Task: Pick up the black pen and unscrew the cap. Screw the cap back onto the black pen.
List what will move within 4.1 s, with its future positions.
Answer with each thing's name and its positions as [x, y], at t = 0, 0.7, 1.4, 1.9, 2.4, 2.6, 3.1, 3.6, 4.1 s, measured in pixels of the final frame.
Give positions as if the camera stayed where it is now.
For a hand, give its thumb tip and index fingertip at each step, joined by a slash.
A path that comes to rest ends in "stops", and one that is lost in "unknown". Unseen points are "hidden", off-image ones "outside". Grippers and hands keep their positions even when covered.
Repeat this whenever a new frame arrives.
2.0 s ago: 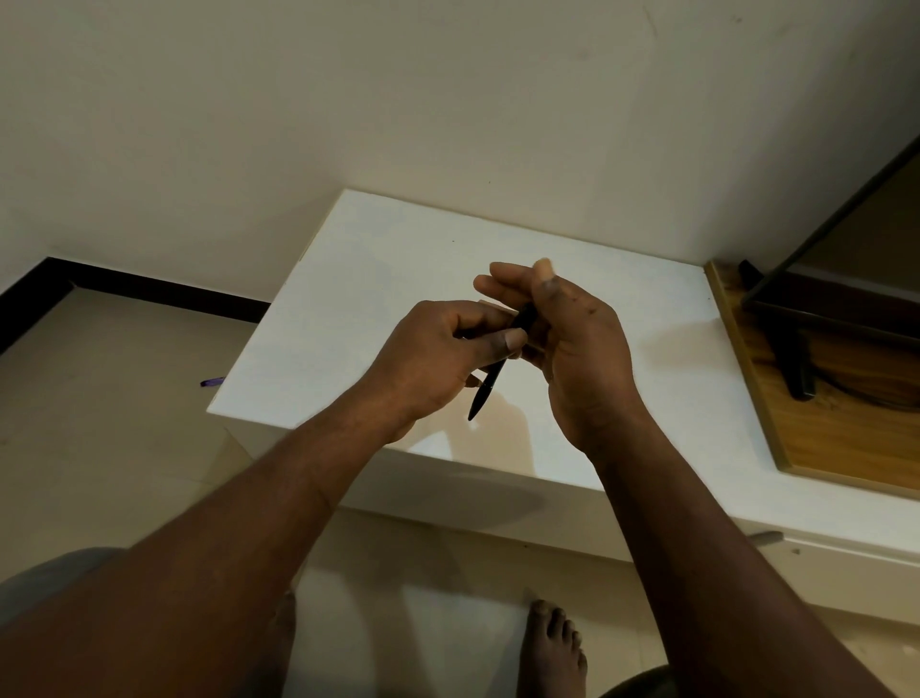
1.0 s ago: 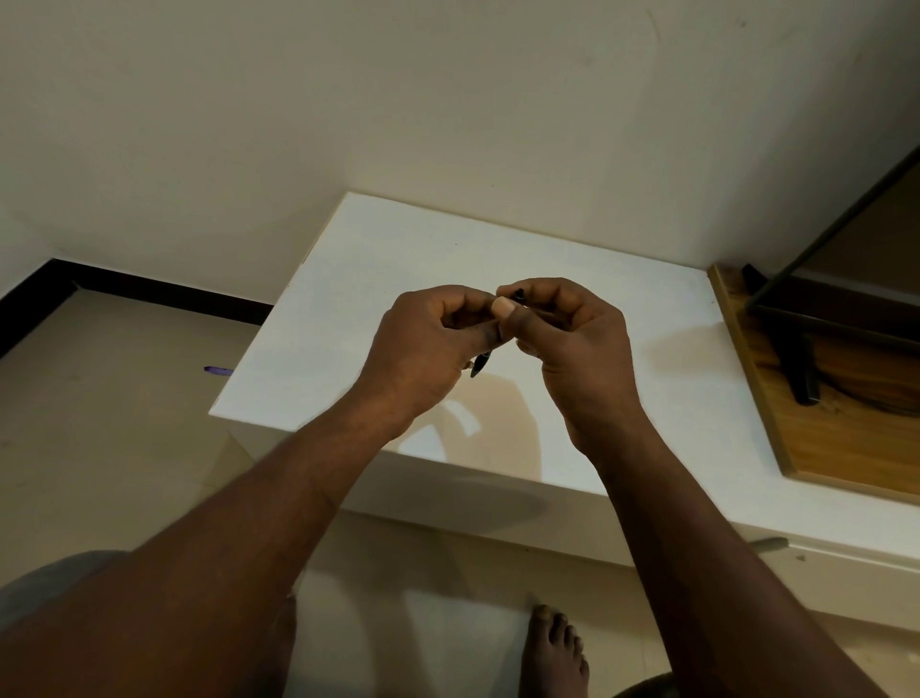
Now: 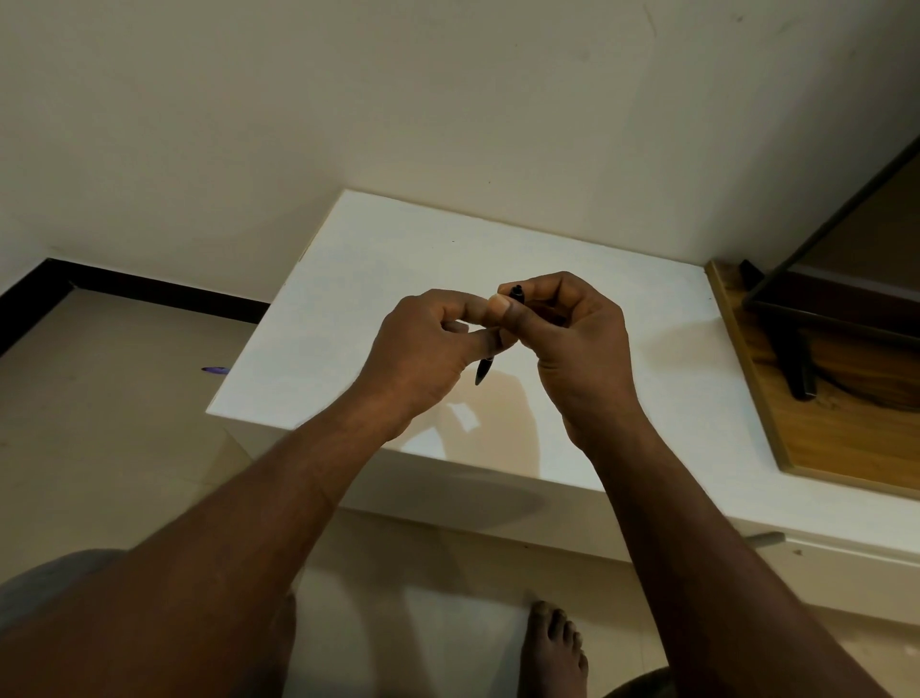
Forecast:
black pen: [497, 337] [500, 339] [492, 336] [491, 335] [487, 333] [486, 332] [486, 334] [491, 331] [483, 321]
small black pen cap: [517, 291] [516, 292] [564, 347] [588, 373] hidden hidden hidden hidden hidden
right hand: [498, 303]/[507, 304] [500, 305]/[509, 305] [531, 284]/[535, 293] [589, 356]/[599, 342] [575, 364]/[576, 361] [580, 365]/[577, 365] [600, 349]/[589, 334] [552, 301]/[549, 296] [545, 297]/[547, 284]

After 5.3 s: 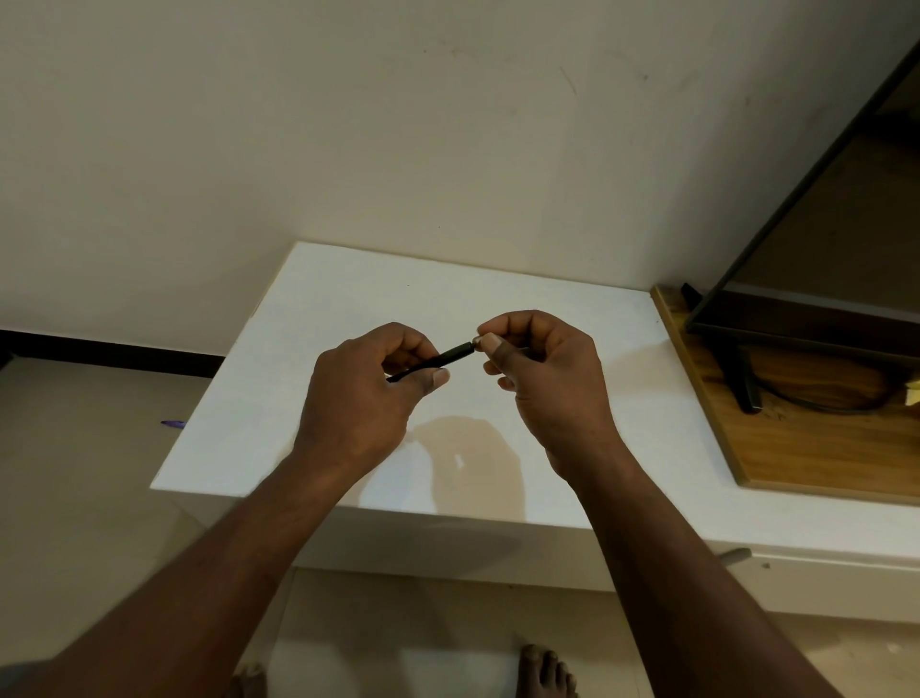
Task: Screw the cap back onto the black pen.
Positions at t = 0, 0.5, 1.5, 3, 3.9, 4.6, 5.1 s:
black pen: [424, 366] [424, 365] [424, 368] [424, 371] [434, 385] [428, 379] [446, 383]
tiny pale pen spring: [477, 343] [476, 343] hidden [482, 352] hidden [484, 361] [495, 359]
left hand: [440, 369]/[431, 361] [439, 369]/[431, 360] [440, 371]/[431, 361] [440, 372]/[434, 362] [454, 386]/[447, 375] [447, 380]/[441, 369] [458, 383]/[450, 376]
right hand: [487, 339]/[482, 334] [488, 339]/[482, 334] [488, 343]/[483, 343] [501, 339]/[491, 355] [494, 346]/[496, 385] [493, 345]/[491, 371] [529, 315]/[524, 367]

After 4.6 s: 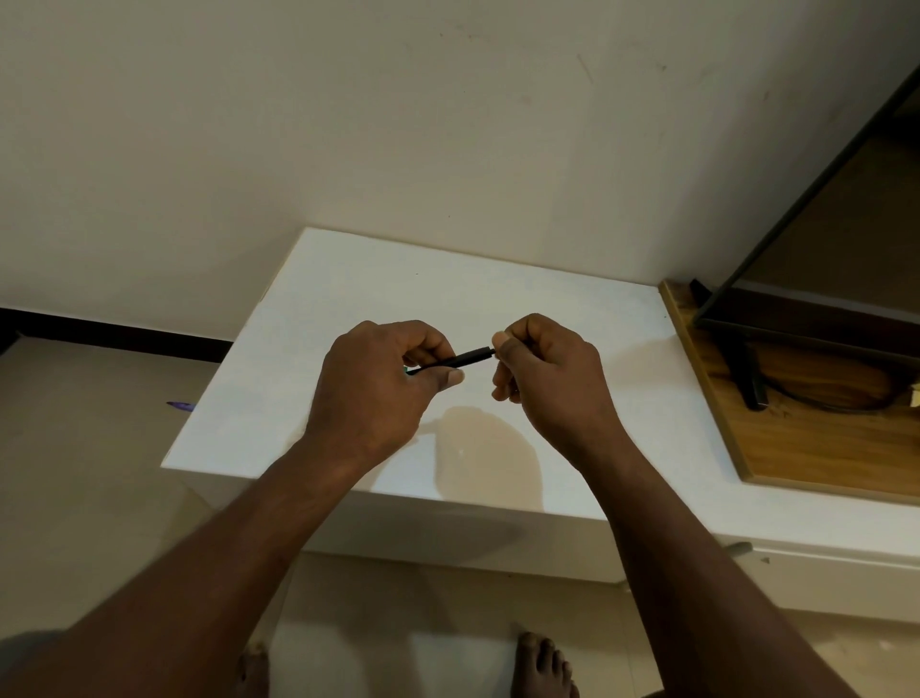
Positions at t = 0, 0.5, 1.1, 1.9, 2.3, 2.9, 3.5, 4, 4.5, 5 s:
black pen: [438, 366] [456, 371] [459, 376] [446, 368] [447, 370] [449, 370] [448, 372] [448, 374] [445, 364] [450, 375]
small black pen cap: hidden [555, 397] [555, 397] [502, 330] [502, 336] [499, 344] [496, 348] [495, 353] [494, 338] [499, 356]
left hand: [457, 367]/[451, 356] [468, 370]/[461, 363] [470, 372]/[464, 372] [461, 365]/[454, 361] [462, 365]/[454, 361] [463, 367]/[454, 363] [462, 367]/[455, 365] [465, 370]/[457, 367] [459, 363]/[449, 358] [465, 373]/[457, 366]
right hand: [504, 334]/[501, 360] [540, 305]/[533, 357] [564, 392]/[574, 385] [521, 325]/[509, 320] [519, 331]/[507, 328] [515, 339]/[502, 335] [511, 340]/[500, 340] [506, 344]/[500, 353] [511, 325]/[503, 332] [505, 342]/[507, 366]

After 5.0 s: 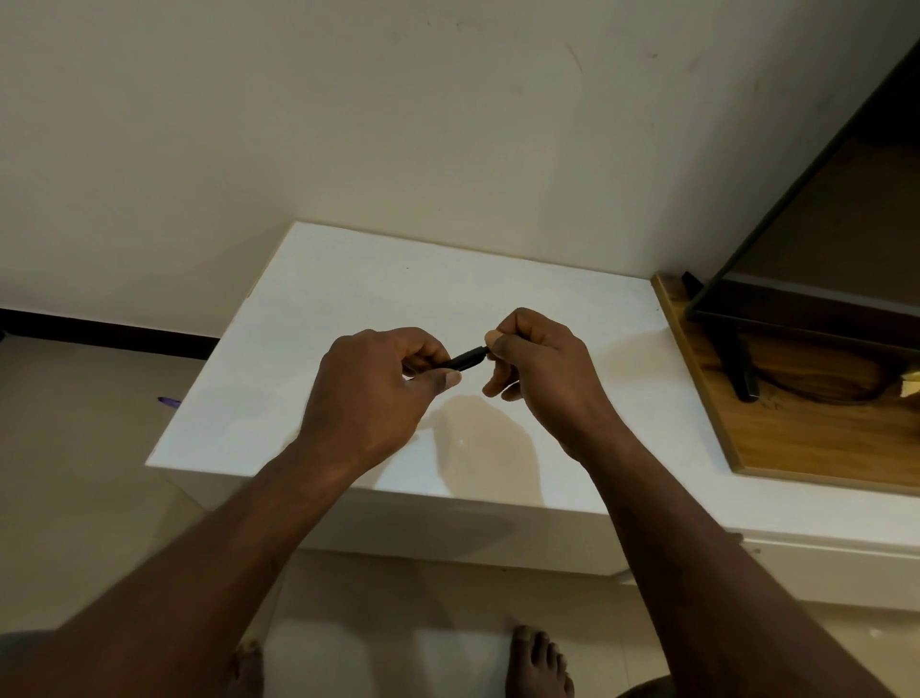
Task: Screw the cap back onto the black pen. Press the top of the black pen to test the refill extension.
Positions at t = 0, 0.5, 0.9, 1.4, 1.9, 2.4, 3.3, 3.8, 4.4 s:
black pen: [438, 370] [439, 365] [443, 361] [444, 359] [443, 356] [488, 340] [544, 368] stops
small black pen cap: [487, 350] [480, 345] [485, 337] [484, 334] [482, 326] [529, 297] [586, 308] stops
left hand: [454, 367]/[446, 361] [452, 362]/[444, 356] [454, 360]/[445, 352] [452, 356]/[443, 352] [452, 353]/[442, 348] [465, 366]/[459, 372] [475, 405]/[482, 411] [474, 416]/[482, 420] [477, 423]/[482, 422]
right hand: [495, 336]/[496, 360] [483, 330]/[484, 347] [485, 316]/[480, 337] [480, 315]/[478, 340] [481, 315]/[478, 332] [510, 303]/[497, 317] [587, 296]/[563, 348] [586, 296]/[573, 348] [584, 296]/[573, 346]

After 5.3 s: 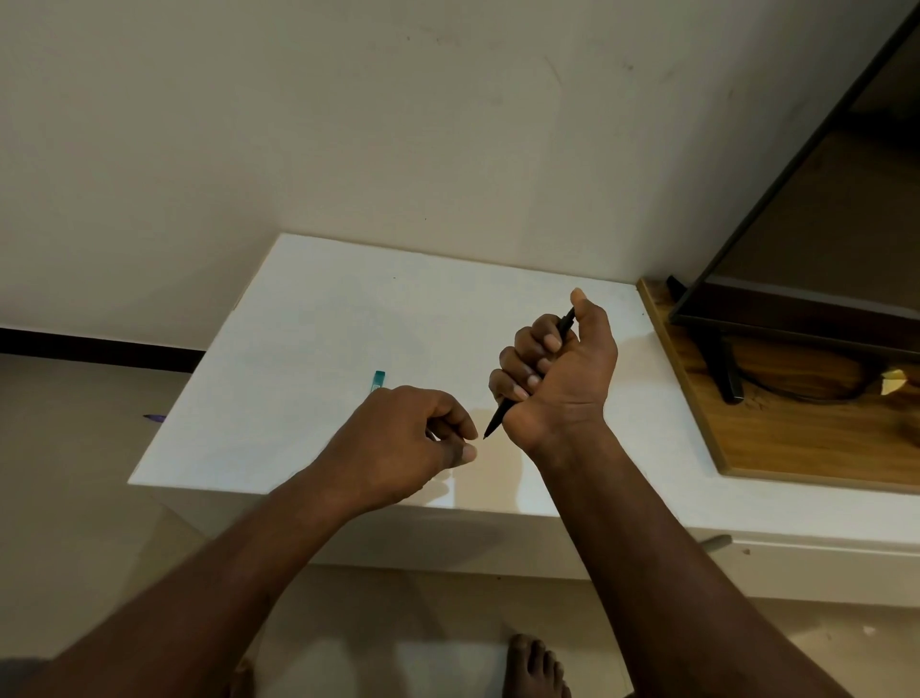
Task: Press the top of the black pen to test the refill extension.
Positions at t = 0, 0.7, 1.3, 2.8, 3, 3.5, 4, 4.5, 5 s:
right hand: [565, 299]/[553, 353] [563, 304]/[554, 353] [569, 290]/[550, 355] [565, 293]/[554, 354] [572, 285]/[552, 355] [564, 292]/[554, 355] [592, 277]/[556, 356] [569, 285]/[555, 355] [593, 288]/[553, 355]

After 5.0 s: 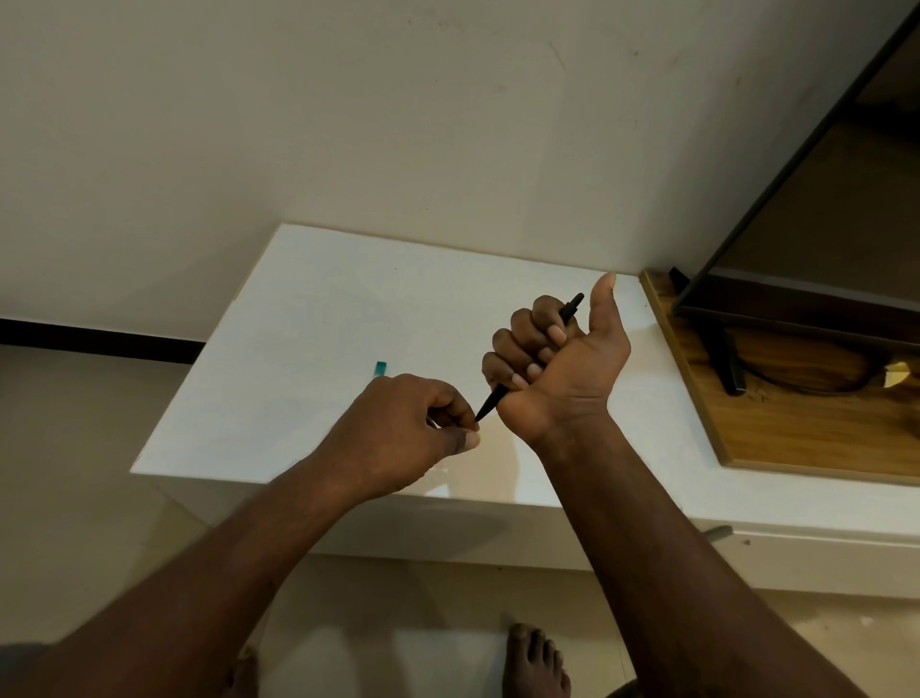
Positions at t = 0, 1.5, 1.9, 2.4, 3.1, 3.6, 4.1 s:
right hand: [596, 277]/[556, 344] [573, 293]/[559, 344] stops

